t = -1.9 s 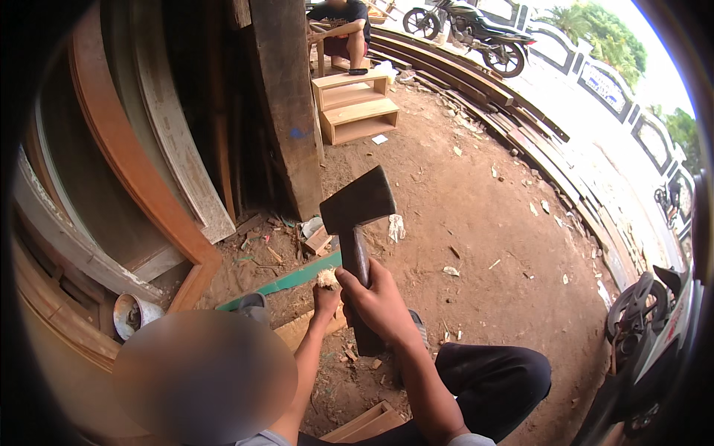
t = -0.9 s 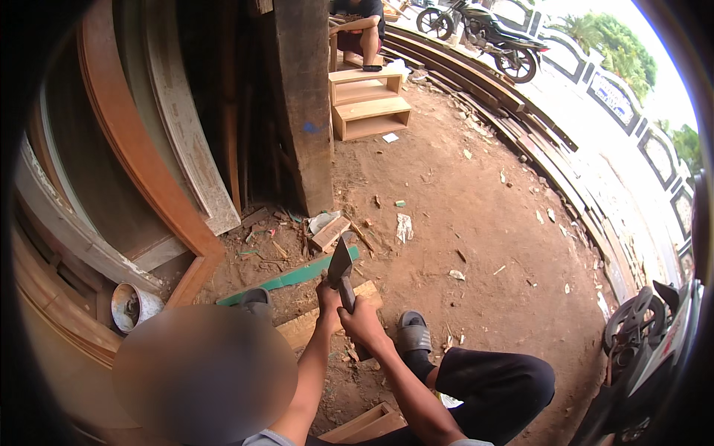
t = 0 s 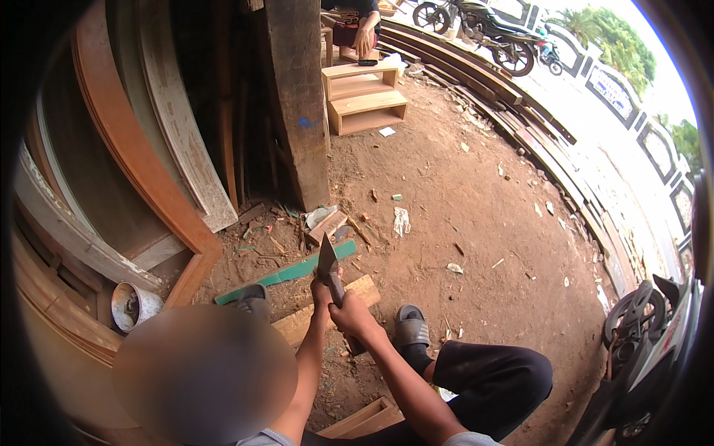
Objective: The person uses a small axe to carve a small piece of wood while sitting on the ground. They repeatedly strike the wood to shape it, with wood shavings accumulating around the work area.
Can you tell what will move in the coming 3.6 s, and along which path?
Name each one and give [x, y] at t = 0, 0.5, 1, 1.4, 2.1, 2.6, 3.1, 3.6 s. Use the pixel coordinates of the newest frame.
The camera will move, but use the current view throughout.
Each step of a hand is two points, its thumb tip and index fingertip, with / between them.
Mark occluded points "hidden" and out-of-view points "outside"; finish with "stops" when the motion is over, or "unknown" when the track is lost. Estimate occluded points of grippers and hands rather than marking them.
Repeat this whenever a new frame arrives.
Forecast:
small axe with wooden handle: [335, 284] [332, 284] [334, 281] [345, 247] [336, 257] [335, 281] [329, 286] [330, 288]
chisel with frayed wooden handle: hidden hidden [315, 285] [329, 280] [326, 279] hidden hidden hidden
right hand: [332, 304]/[345, 302] [330, 305]/[343, 303] [326, 299]/[337, 304] [330, 278]/[342, 280] [321, 286]/[333, 286] [330, 303]/[343, 301] [325, 305]/[340, 303] [328, 306]/[338, 309]

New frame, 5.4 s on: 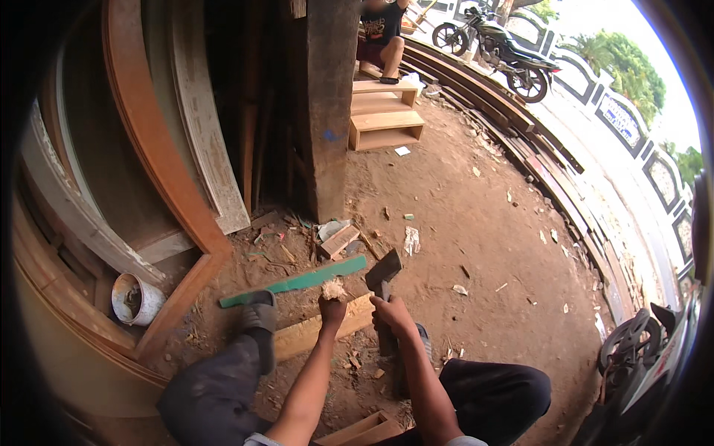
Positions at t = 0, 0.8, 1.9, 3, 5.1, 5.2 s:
small axe with wooden handle: [384, 292] [360, 318] [363, 324] [367, 325] [378, 365] [386, 346]
right hand: [372, 298]/[376, 308] [353, 326]/[361, 332] [356, 333]/[363, 341] [357, 334]/[362, 341] [369, 363]/[370, 368] [373, 348]/[374, 354]

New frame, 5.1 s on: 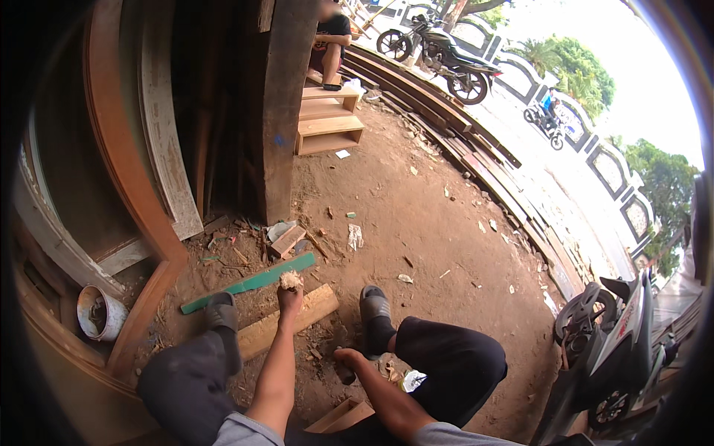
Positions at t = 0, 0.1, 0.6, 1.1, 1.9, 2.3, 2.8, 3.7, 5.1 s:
small axe with wooden handle: [339, 356] [343, 336] [320, 283] [314, 280] [313, 293] [310, 268] [312, 267] [309, 289] [301, 289]
left hand: [301, 279]/[294, 277] [302, 279]/[296, 276] [301, 287]/[299, 284] [301, 288]/[297, 286] [302, 287]/[300, 291] [302, 282]/[300, 285] [302, 281]/[299, 284] [305, 286]/[299, 281] [308, 286]/[292, 274]
right hand: [330, 354]/[331, 360] [331, 339]/[333, 345] [312, 292]/[319, 299] [306, 289]/[314, 295] [304, 303]/[311, 310] [304, 284]/[312, 288] [305, 283]/[310, 287] [305, 299]/[311, 301] [300, 304]/[305, 305]

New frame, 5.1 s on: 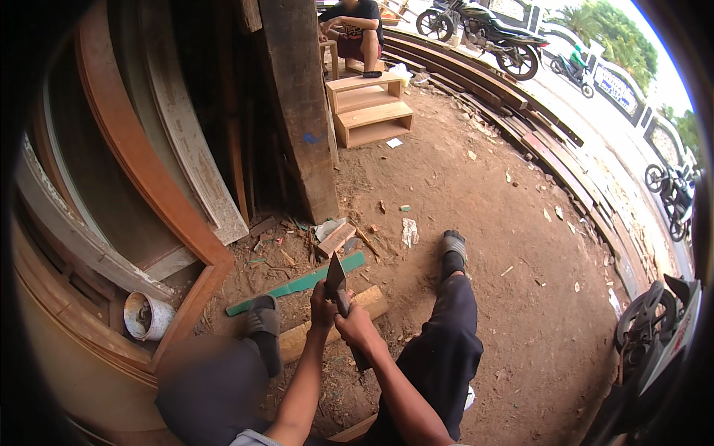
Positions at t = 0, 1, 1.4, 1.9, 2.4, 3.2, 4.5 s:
small axe with wooden handle: [341, 299] [342, 302] [359, 281] [361, 283] [356, 282] [342, 302] [378, 355]
chisel with frayed wooden handle: hidden hidden [345, 294] [339, 293] [338, 292] hidden [309, 296]
left hand: [351, 295]/[334, 282] [353, 298]/[345, 293] [354, 292]/[353, 285] [352, 295]/[351, 290] [355, 297]/[354, 289] [354, 293]/[349, 284] [317, 276]/[314, 291]
right hand: [338, 316]/[345, 315] [335, 316]/[348, 313] [348, 297]/[355, 301] [348, 298]/[356, 305] [344, 299]/[351, 302] [333, 315]/[342, 318] [373, 361]/[376, 363]

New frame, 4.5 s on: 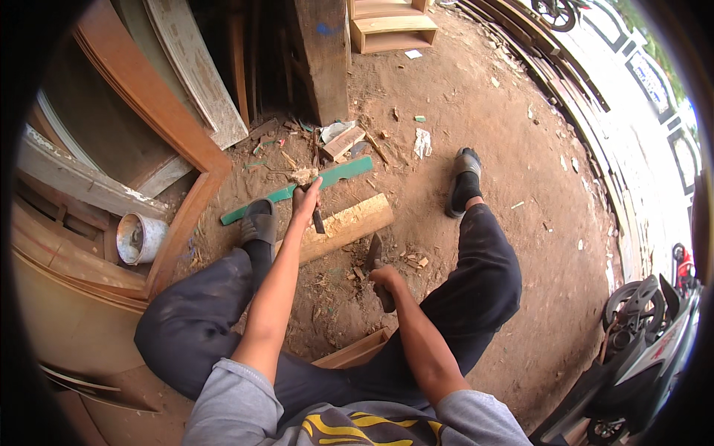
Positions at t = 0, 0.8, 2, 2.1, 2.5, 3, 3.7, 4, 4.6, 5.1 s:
small axe with wooden handle: [377, 271] [377, 268] [373, 268] [373, 267] [374, 268] [374, 266] [376, 267] [375, 267] [404, 213] [373, 220]
chisel with frayed wooden handle: [310, 201] [330, 195] [359, 210] [358, 211] [368, 213] [363, 210] [357, 206] [354, 204] [359, 200] hidden
left hand: [320, 178]/[315, 195] [340, 174]/[336, 187] [375, 210]/[369, 204] [375, 210]/[368, 207] [381, 216]/[379, 209] [375, 211]/[374, 205] [376, 204]/[369, 203] [373, 202]/[366, 201] [373, 200]/[371, 196] [372, 210]/[370, 203]
right hand: [372, 276]/[374, 280] [372, 275]/[377, 280] [369, 273]/[373, 274] [369, 274]/[373, 273] [369, 275]/[374, 276] [367, 274]/[375, 278] [369, 274]/[375, 277] [369, 275]/[374, 277] [387, 220]/[393, 228] [360, 233]/[368, 242]

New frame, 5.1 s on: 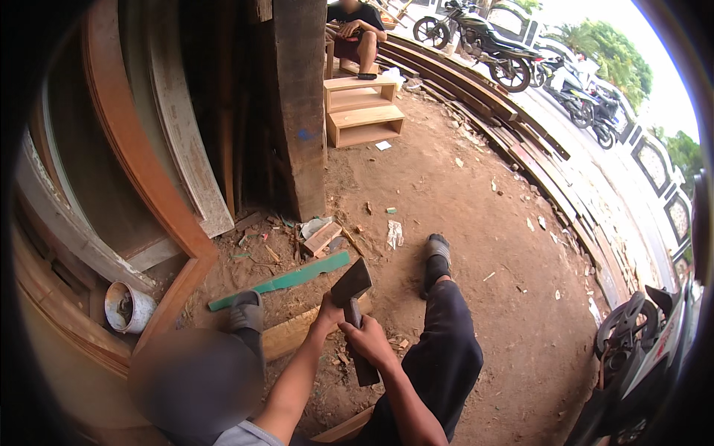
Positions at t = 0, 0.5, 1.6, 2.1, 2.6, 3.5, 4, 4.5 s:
small axe with wooden handle: [354, 311] [350, 308] [354, 303] [360, 292] [387, 293] [388, 304] [377, 302] [371, 301]
chisel with frayed wooden handle: hidden hidden [333, 293] [338, 293] [350, 302] [349, 300] [345, 298] [342, 294]
right hand: [343, 323]/[350, 331] [338, 318]/[347, 325] [342, 310]/[349, 316] [349, 297]/[355, 302] [369, 300]/[374, 307] [377, 306]/[380, 314] [365, 305]/[368, 315] [359, 304]/[363, 314]

